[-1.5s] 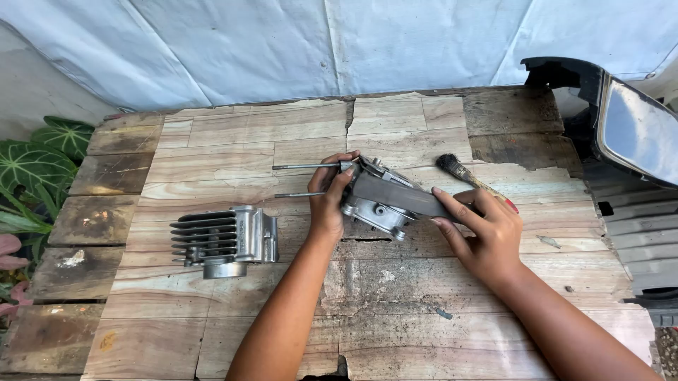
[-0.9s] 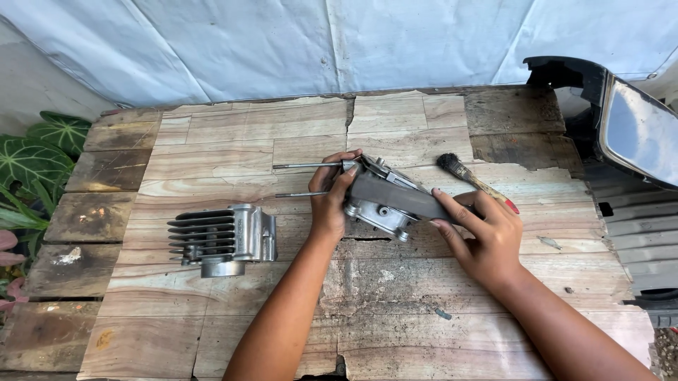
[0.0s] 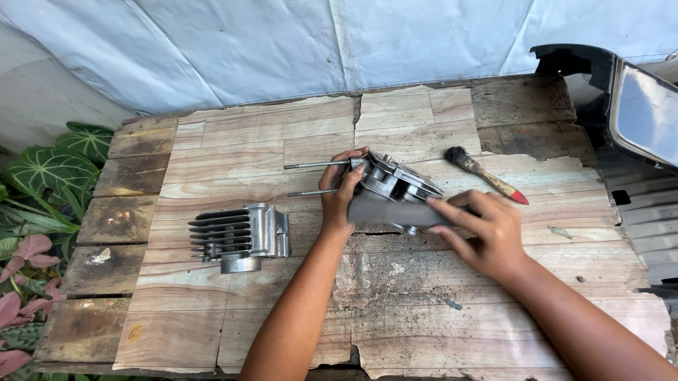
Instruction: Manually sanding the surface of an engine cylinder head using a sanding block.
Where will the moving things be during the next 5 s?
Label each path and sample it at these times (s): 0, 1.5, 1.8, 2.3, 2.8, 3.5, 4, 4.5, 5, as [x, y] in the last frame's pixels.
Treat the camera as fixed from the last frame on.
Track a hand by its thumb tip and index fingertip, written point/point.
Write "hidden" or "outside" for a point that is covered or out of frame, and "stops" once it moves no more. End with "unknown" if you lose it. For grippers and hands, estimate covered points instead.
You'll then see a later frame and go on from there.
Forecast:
long gray sanding block: [411, 216] [415, 208] [419, 200] [410, 217] [409, 217] [426, 190] [415, 206] [409, 216] [419, 200]
right hand: [435, 220]/[432, 201] [439, 220]/[438, 198] [443, 214]/[444, 191] [433, 226]/[430, 205] [432, 225]/[426, 203] [451, 208]/[453, 182] [441, 218]/[441, 197] [433, 227]/[429, 204] [443, 215]/[443, 192]

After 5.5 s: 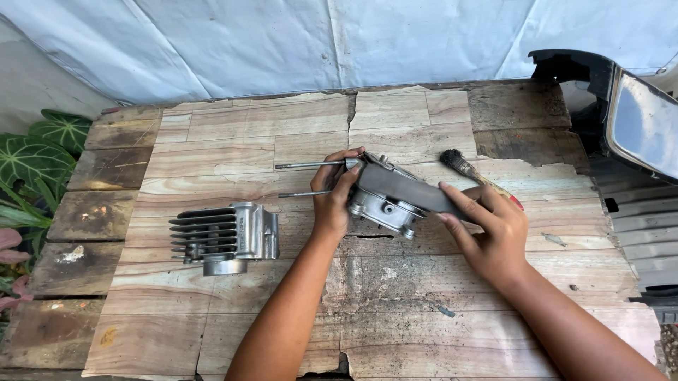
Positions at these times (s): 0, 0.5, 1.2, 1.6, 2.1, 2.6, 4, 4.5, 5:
silver engine cylinder head with studs: [388, 200] [387, 201] [388, 196] [389, 193] [387, 198] [385, 209] [382, 210] [383, 214] [388, 220]
long gray sanding block: [418, 194] [413, 202] [412, 205] [411, 207] [431, 184] [400, 253] [413, 238] [414, 243] [408, 262]
left hand: [360, 167]/[358, 155] [360, 167]/[359, 156] [361, 167]/[359, 156] [360, 168]/[358, 157] [358, 169]/[357, 155] [346, 178]/[357, 177] [358, 176]/[365, 172] [357, 178]/[364, 175] [357, 185]/[362, 186]
right hand: [443, 212]/[445, 186] [438, 217]/[438, 193] [435, 220]/[435, 196] [434, 221]/[435, 196] [450, 206]/[437, 181] [421, 247]/[403, 230] [425, 244]/[415, 219] [419, 251]/[407, 227] [417, 260]/[398, 246]

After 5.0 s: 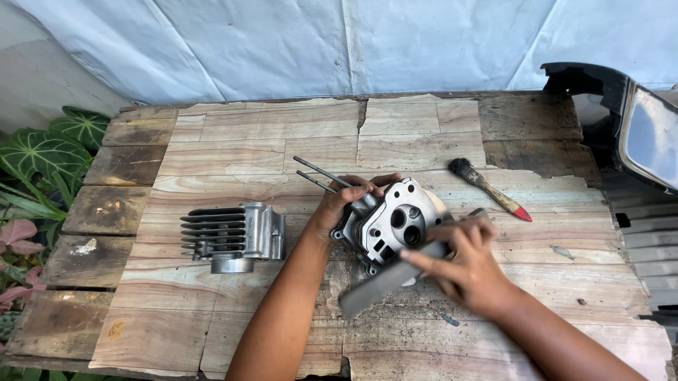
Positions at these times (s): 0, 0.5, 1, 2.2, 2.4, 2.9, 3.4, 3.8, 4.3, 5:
silver engine cylinder head with studs: [394, 223] [390, 211] [381, 205] [382, 187] [381, 188] [385, 178] [387, 169] [388, 168] [389, 173] [395, 172]
long gray sanding block: [413, 266] [411, 250] [415, 228] [440, 187] [438, 204] [447, 182] [451, 182] [462, 173] [447, 198] [470, 176]
left hand: [364, 188]/[370, 189] [360, 176]/[367, 174] [352, 180]/[365, 168] [350, 160]/[354, 139] [351, 165]/[354, 138] [357, 155]/[356, 121] [351, 147]/[356, 114] [353, 145]/[357, 116] [357, 151]/[361, 120] [362, 151]/[364, 118]
right hand: [422, 264]/[403, 250] [426, 254]/[411, 231] [411, 256]/[409, 209] [446, 197]/[431, 173] [438, 218]/[426, 188] [444, 202]/[432, 172] [435, 210]/[430, 177] [451, 198]/[443, 162] [433, 225]/[425, 192] [458, 199]/[451, 168]

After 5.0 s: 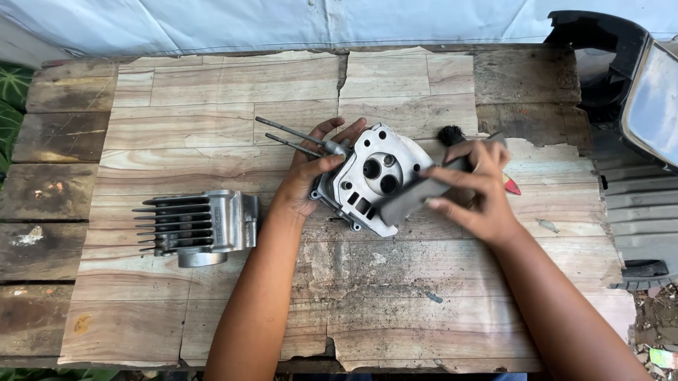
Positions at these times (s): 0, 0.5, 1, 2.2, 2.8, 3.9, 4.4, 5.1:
long gray sanding block: [440, 181] [430, 200] [442, 174] [421, 202] [423, 198] [427, 191] [427, 194] [430, 197]
right hand: [429, 202]/[423, 171] [416, 222]/[411, 191] [431, 189]/[430, 162] [415, 213]/[401, 185] [418, 212]/[411, 180] [415, 230]/[409, 203] [407, 239]/[404, 214] [406, 239]/[406, 213]

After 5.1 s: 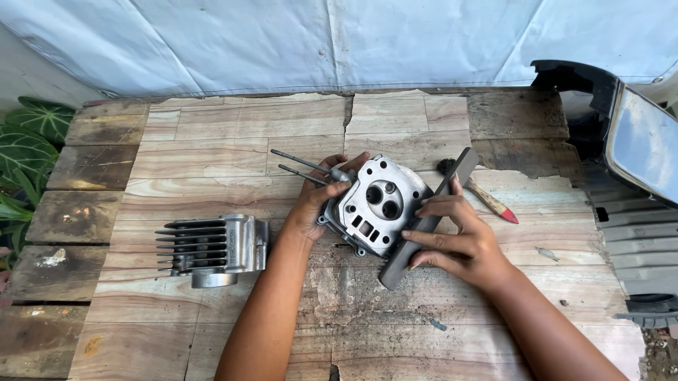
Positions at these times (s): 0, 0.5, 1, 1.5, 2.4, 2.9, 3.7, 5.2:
long gray sanding block: [428, 219] [444, 185] [440, 189] [447, 176] [427, 211] [438, 196] [442, 170] [437, 159]
right hand: [408, 259]/[406, 234] [431, 215]/[430, 194] [409, 258]/[417, 210] [418, 238]/[424, 201] [405, 278]/[398, 245] [421, 237]/[414, 220] [431, 220]/[424, 201] [425, 229]/[444, 163]

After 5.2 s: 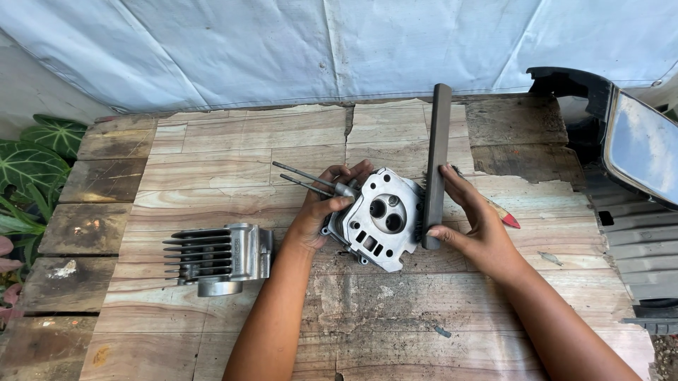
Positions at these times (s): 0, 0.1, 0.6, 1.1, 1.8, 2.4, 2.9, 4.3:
long gray sanding block: [436, 166] [432, 166] [417, 164] [400, 169] [405, 166] [403, 169] [402, 168] [409, 175]
right hand: [426, 235]/[444, 169] [430, 229]/[438, 169] [430, 228]/[427, 180] [433, 220]/[417, 185] [440, 206]/[428, 179] [439, 210]/[426, 182] [438, 211]/[427, 182] [441, 210]/[438, 175]

